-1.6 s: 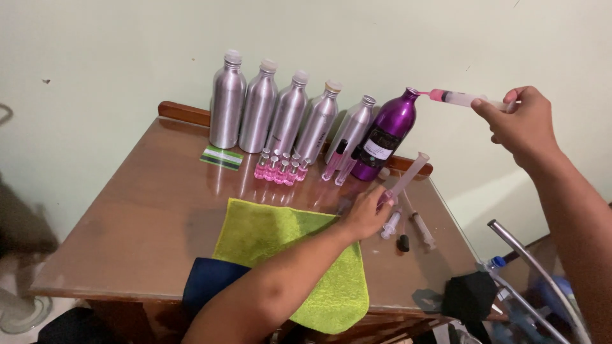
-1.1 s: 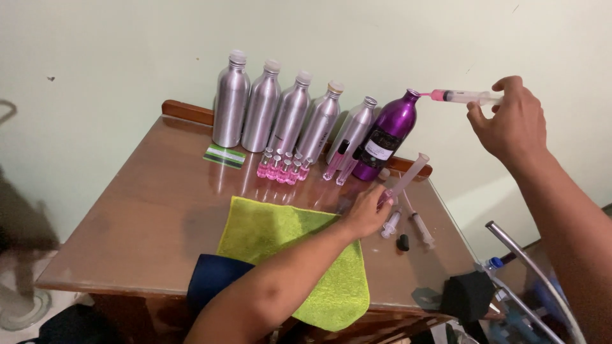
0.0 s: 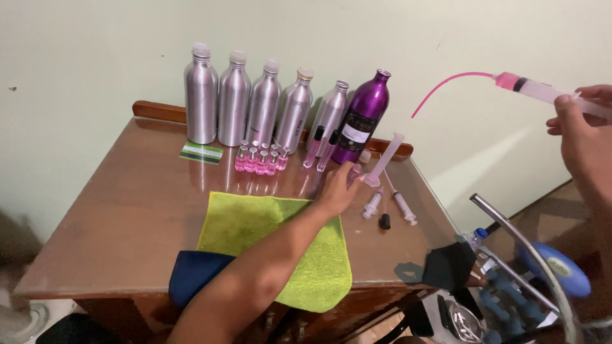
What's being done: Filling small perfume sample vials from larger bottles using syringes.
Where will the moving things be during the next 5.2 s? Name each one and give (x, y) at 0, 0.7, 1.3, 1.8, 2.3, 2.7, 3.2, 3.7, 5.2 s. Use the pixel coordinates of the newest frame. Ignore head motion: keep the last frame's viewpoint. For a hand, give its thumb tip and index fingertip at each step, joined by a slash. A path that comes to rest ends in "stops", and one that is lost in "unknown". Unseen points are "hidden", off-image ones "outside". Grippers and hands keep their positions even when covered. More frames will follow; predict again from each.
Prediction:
large syringe with pink tube: (540, 92) (529, 65) (531, 65) (478, 55) (544, 82) (524, 111) (504, 118) (493, 120) (477, 163)
right hand: (567, 96)/(580, 92) (546, 80)/(566, 68) (544, 87)/(571, 69) (491, 65)/(510, 54) (576, 90)/(569, 93) (549, 119)/(563, 111) (524, 120)/(537, 118) (513, 123)/(524, 117) (492, 175)/(500, 176)

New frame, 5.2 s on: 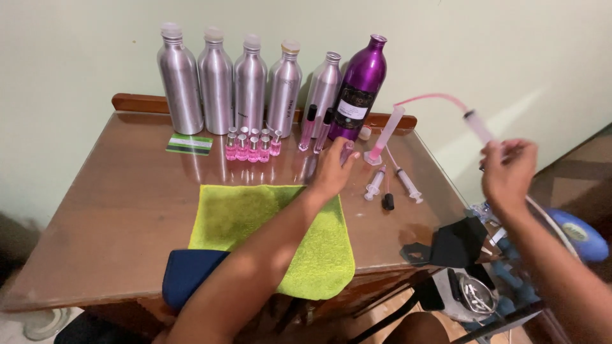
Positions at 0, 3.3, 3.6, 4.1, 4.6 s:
large syringe with pink tube: (481, 131) (422, 180) stops
slim syringe with thin clear tube: (408, 184) (503, 41) (488, 74) (490, 124) (398, 194)
right hand: (498, 143)/(507, 143) (535, 18)/(539, 51) (509, 54)/(537, 54) (496, 126)/(520, 141) (410, 162)/(432, 169)

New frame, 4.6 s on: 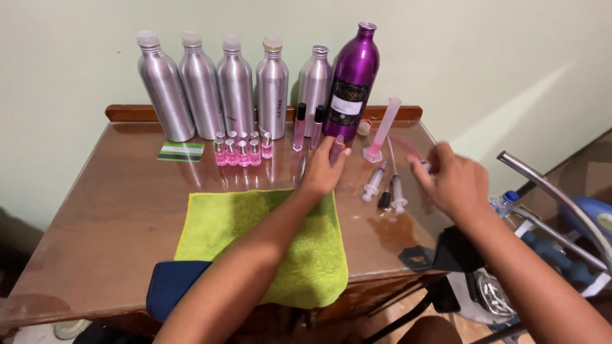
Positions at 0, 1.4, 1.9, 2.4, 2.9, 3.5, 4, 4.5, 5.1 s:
left hand: (349, 150)/(343, 149) (335, 153)/(340, 138) stops
right hand: (409, 159)/(434, 166) (367, 135)/(353, 123) (363, 134)/(350, 125) (363, 135)/(350, 126) (363, 134)/(349, 126) (362, 134)/(349, 126) (360, 133)/(349, 127) (360, 135)/(348, 127) (365, 135)/(349, 128)

